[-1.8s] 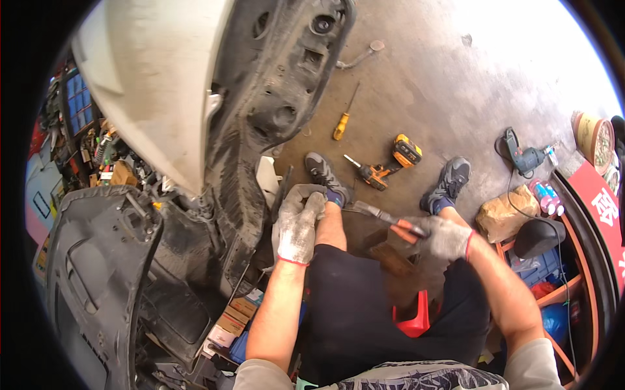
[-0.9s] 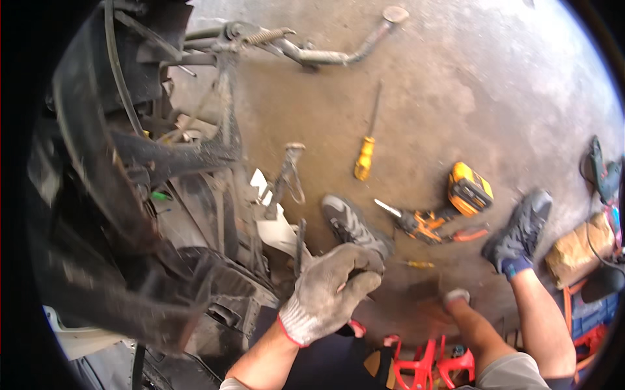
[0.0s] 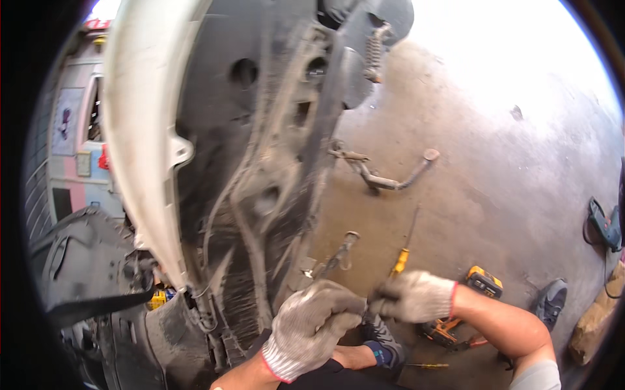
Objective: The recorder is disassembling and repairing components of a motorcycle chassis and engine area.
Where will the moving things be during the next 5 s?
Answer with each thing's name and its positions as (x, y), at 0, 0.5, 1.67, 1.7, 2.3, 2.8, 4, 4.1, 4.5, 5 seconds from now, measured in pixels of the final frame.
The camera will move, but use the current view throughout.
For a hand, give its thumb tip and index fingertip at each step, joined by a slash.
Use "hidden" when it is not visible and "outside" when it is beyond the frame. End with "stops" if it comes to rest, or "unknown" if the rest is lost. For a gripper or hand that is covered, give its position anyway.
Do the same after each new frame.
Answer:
long black plastic footboard panel: (244, 278) (244, 278) (244, 278) (244, 278) (244, 278) (244, 278) (244, 278) (244, 278) (244, 278) (252, 260)
small dark bolt: (366, 303) (290, 312) (296, 328) (297, 330) hidden hidden hidden hidden hidden hidden
left hand: (352, 318)/(354, 310) (285, 323)/(282, 309) (289, 344)/(294, 320) (289, 346)/(291, 318) (206, 382)/(212, 376) (353, 386)/(351, 386) (204, 273)/(141, 253) (206, 262)/(146, 240) (189, 257)/(162, 236) (197, 257)/(173, 250)
right hand: (376, 306)/(379, 301) (292, 324)/(293, 312) (303, 330)/(303, 320) (302, 330)/(303, 320) (294, 333)/(296, 324) (318, 323)/(319, 316) (273, 346)/(274, 336) (279, 344)/(277, 333) (324, 305)/(317, 296) (275, 195)/(310, 177)

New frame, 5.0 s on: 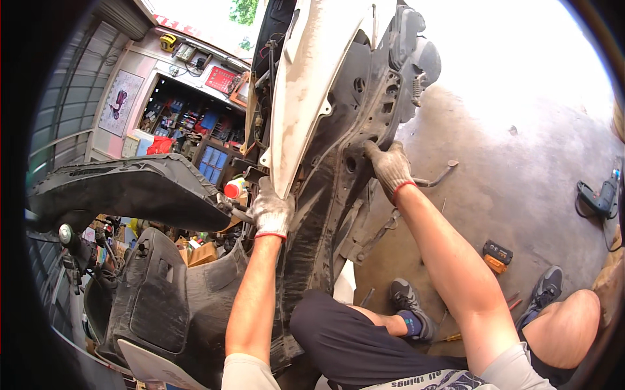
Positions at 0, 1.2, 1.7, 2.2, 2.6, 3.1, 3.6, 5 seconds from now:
long black plastic footboard panel: (312, 229) (302, 238) (305, 235) (309, 242) (326, 254) (334, 259) (336, 263) (339, 267)
left hand: (288, 196)/(269, 186) (293, 182)/(265, 170) (291, 175)/(276, 175) (289, 177)/(273, 167) (287, 309)/(285, 302) (303, 345)/(307, 339) (299, 349)/(304, 348) (287, 358)/(293, 356)
right hand: (369, 145)/(382, 149) (366, 144)/(388, 150) (361, 145)/(389, 145) (364, 144)/(396, 145) (372, 134)/(380, 131) (380, 126)/(376, 125) (377, 123)/(371, 122) (381, 119)/(376, 120)

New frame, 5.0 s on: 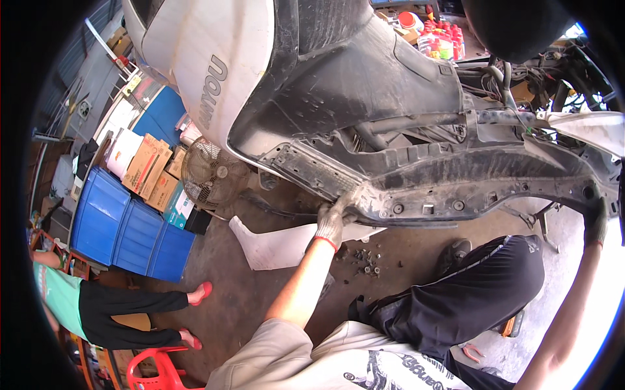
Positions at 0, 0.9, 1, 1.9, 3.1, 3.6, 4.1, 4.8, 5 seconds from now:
long black plastic footboard panel: (454, 180) (456, 187) (457, 187) (456, 189) (455, 182) (459, 194) (461, 194) (463, 186) (462, 187)
left hand: (348, 194)/(348, 195) (331, 184)/(331, 189) (330, 186)/(329, 189) (328, 189)/(322, 188) (335, 188)/(327, 194) (287, 156)/(262, 165) (290, 154)/(272, 165) (295, 163)/(273, 173) (294, 170)/(268, 183)
right hand: (600, 196)/(594, 186) (604, 195)/(597, 191) (603, 193)/(597, 188) (613, 223)/(615, 229) (365, 168)/(380, 156) (361, 170)/(379, 166) (362, 175)/(378, 168) (368, 182)/(375, 162) (367, 183)/(376, 169)

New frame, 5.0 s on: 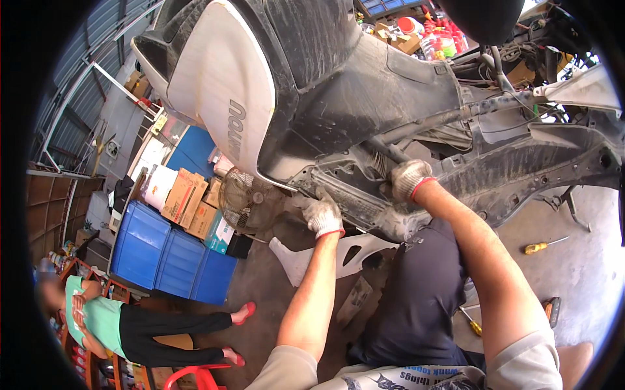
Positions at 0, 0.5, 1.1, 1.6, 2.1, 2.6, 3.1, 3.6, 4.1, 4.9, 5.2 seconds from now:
long black plastic footboard panel: (478, 180) (475, 180) (480, 177) (457, 178) (531, 173) (517, 175) (474, 190) (464, 213) (438, 235) (464, 239) (460, 241)
left hand: (321, 187)/(298, 202) (324, 193)/(299, 193) (311, 201)/(280, 201) (308, 226)/(296, 218) (279, 215)/(282, 205) (265, 210)/(264, 200) (271, 237)/(269, 225) (278, 229)/(287, 223) (295, 261)/(289, 256) (483, 223)/(485, 187) (471, 233)/(464, 208)
right hand: (387, 190)/(395, 177) (386, 189)/(399, 180) (385, 188)/(393, 174) (507, 159)/(509, 148) (602, 162)/(598, 161) (603, 166)/(600, 174) (561, 172)/(559, 176) (546, 204)/(552, 199) unknown

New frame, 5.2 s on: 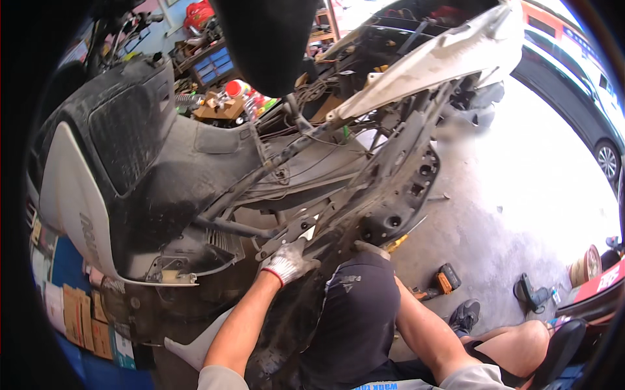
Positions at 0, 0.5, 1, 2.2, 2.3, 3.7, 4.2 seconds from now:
long black plastic footboard panel: (311, 273) (271, 280) (245, 318) (243, 371) (244, 370) hidden hidden
thin grey control cable: hidden hidden hidden hidden hidden (368, 177) (372, 153)
left hand: (316, 262)/(301, 245) (268, 275)/(254, 255) (236, 325)/(223, 307) (239, 366)/(235, 358) (238, 365)/(235, 358) (313, 194)/(310, 181) (364, 162)/(360, 155)
right hand: (360, 245)/(358, 242) (375, 254)/(376, 247) (385, 258)/(387, 252) (405, 277)/(405, 277) (406, 278)/(406, 277) (380, 275)/(379, 273) (390, 268)/(389, 264)

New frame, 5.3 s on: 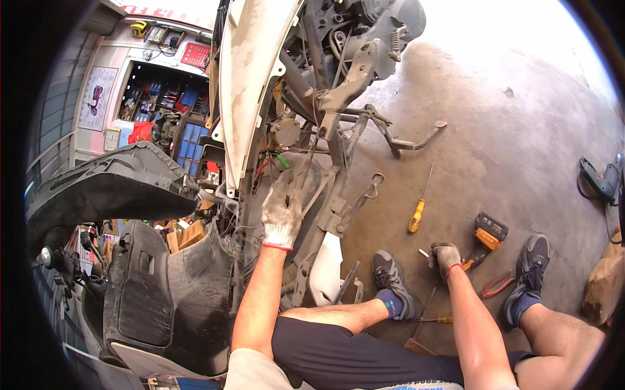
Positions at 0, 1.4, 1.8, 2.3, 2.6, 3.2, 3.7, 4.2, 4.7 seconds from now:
thin grey control cable: (307, 166) (299, 176) (302, 174) (302, 174) (301, 174) (301, 174) (300, 177) (299, 176) hidden
left hand: (298, 190)/(289, 172) (314, 198)/(311, 195) stops

